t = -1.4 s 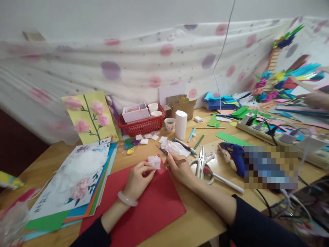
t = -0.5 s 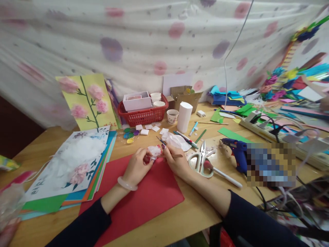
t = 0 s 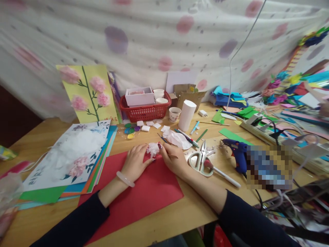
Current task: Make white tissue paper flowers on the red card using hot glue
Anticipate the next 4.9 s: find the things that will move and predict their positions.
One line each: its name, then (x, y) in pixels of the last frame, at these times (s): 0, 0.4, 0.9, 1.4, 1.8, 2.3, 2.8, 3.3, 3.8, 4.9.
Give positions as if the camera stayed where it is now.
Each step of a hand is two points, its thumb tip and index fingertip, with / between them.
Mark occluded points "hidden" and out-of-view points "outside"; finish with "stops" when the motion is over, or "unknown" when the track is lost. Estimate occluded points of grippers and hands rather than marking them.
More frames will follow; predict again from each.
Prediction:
red card: (139, 192) (139, 192) (138, 190) (152, 189) (142, 186) (138, 181) (136, 177) (133, 172) stops
thin wooden stick: (171, 156) (162, 146) (167, 138) (184, 134) (182, 135) (180, 141) (183, 154) (183, 155) (182, 159) (174, 151)
left hand: (152, 158)/(150, 146) (152, 157)/(151, 147) (152, 158)/(150, 147) (168, 178)/(166, 149) (157, 179)/(161, 141) (152, 172)/(155, 139) (142, 189)/(138, 155) (98, 146)/(103, 144) (88, 148)/(87, 149) (152, 162)/(154, 164)
right hand: (160, 147)/(164, 156) (154, 139)/(157, 150) (159, 130)/(162, 144) (177, 121)/(175, 134) (175, 123)/(174, 137) (173, 128)/(170, 144) (175, 140)/(173, 158) (173, 144)/(171, 158) (170, 147)/(173, 162) (166, 141)/(167, 154)

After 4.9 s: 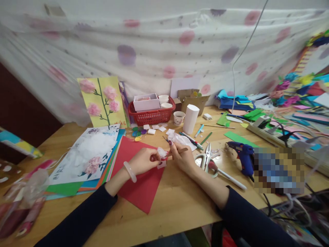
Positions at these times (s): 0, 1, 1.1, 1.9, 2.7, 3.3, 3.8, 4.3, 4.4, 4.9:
thin wooden stick: (178, 152) (175, 159) (175, 161) (180, 158) (180, 162) (177, 160) (176, 158) (175, 157) (178, 160) (174, 162)
white tissue square: hidden hidden hidden hidden hidden (121, 157) (159, 152) (161, 154) (161, 155) (157, 153)
left hand: (158, 162)/(160, 164) (158, 168)/(154, 145) (157, 172)/(154, 147) (158, 174)/(154, 148) (105, 144)/(105, 143) (123, 151)/(121, 152) (155, 157)/(155, 159) (160, 158)/(159, 160) (160, 157)/(159, 159) (158, 159)/(158, 147)
right hand: (170, 142)/(171, 155) (165, 151)/(169, 161) (164, 152)/(168, 161) (174, 147)/(172, 160) (171, 151)/(170, 164) (167, 150)/(167, 162) (167, 148)/(171, 160) (168, 148)/(172, 160) (168, 150)/(171, 162) (164, 153)/(167, 161)

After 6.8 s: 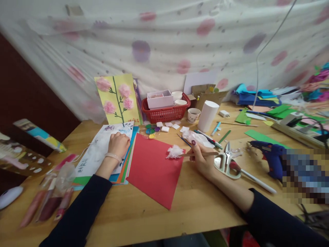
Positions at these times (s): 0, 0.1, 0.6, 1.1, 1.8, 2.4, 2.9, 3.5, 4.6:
thin wooden stick: (198, 154) (198, 154) (199, 155) (195, 152) (194, 160) (199, 155) (195, 157) (191, 163) (205, 157)
white tissue square: hidden hidden (140, 144) (175, 166) hidden hidden hidden hidden hidden
left hand: (129, 140)/(130, 143) (128, 140)/(129, 143) (137, 145)/(138, 143) (172, 163)/(173, 166) (172, 168)/(171, 145) (173, 169)/(170, 147) (173, 169)/(170, 147) (173, 169)/(170, 147) (170, 165)/(167, 146)
right hand: (193, 142)/(189, 157) (193, 142)/(189, 157) (190, 143)/(188, 158) (187, 141)/(186, 153) (182, 150)/(186, 160) (192, 143)/(189, 156) (183, 148)/(186, 159) (183, 160)/(190, 169) (202, 142)/(196, 157)

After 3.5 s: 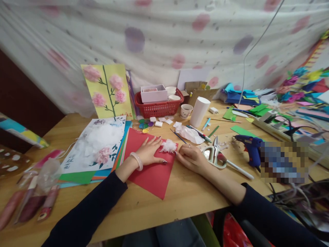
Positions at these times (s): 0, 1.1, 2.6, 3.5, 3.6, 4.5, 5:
thin wooden stick: (184, 155) (197, 149) (197, 153) (194, 152) (193, 157) (186, 154) (189, 154)
white tissue square: hidden hidden (94, 151) (171, 152) (172, 151) hidden hidden
left hand: (167, 162)/(164, 141) (164, 158)/(161, 140) (91, 154)/(92, 154) (168, 150)/(168, 154) (168, 149)/(168, 154) (166, 163)/(161, 142) (167, 163)/(162, 142)
right hand: (177, 153)/(183, 160) (195, 135)/(189, 149) (189, 142)/(185, 154) (184, 143)/(185, 155) (184, 147)/(185, 158) (176, 146)/(181, 155) (180, 145)/(181, 155)

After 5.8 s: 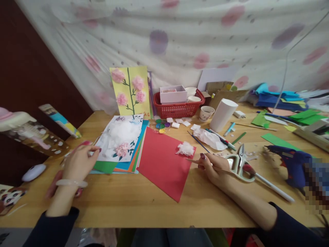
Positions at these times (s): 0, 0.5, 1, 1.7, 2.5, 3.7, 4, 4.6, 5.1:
thin wooden stick: (210, 165) (212, 164) (211, 162) (210, 159) (211, 161) (212, 157) stops
white tissue square: hidden hidden hidden (164, 157) (189, 150) hidden hidden hidden hidden
left hand: (99, 149)/(100, 150) (102, 151)/(101, 154) (101, 149)/(99, 151) (164, 156)/(163, 157) (184, 152)/(185, 154) (180, 166)/(176, 146) (165, 144)/(166, 140) (132, 140)/(133, 138) (135, 137)/(134, 137)

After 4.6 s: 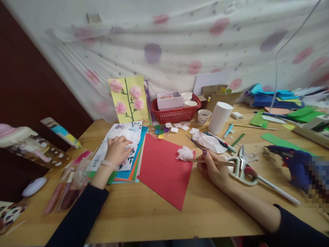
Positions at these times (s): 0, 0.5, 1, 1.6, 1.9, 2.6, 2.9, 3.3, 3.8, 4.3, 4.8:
thin wooden stick: (212, 162) (213, 162) (212, 161) (212, 162) (209, 160) (214, 163) (210, 162) (206, 164) (210, 162) (207, 161) (222, 164)
white tissue square: hidden (136, 143) (128, 145) (132, 147) (147, 150) (188, 156) (188, 154) hidden hidden hidden hidden
left hand: (131, 147)/(132, 145) (134, 145)/(133, 144) (124, 146)/(126, 143) (129, 147)/(129, 138) (145, 150)/(143, 142) (184, 157)/(190, 153) (183, 161)/(185, 149) (183, 171)/(180, 147) (182, 171)/(179, 148) (182, 170)/(180, 148) (140, 145)/(142, 140)
right hand: (203, 151)/(199, 164) (203, 151)/(200, 163) (203, 151)/(199, 164) (203, 151)/(199, 163) (201, 150)/(198, 162) (201, 152)/(197, 163) (198, 151)/(198, 163) (194, 155)/(198, 164) (202, 151)/(199, 162) (197, 151)/(198, 162) (216, 151)/(206, 161)

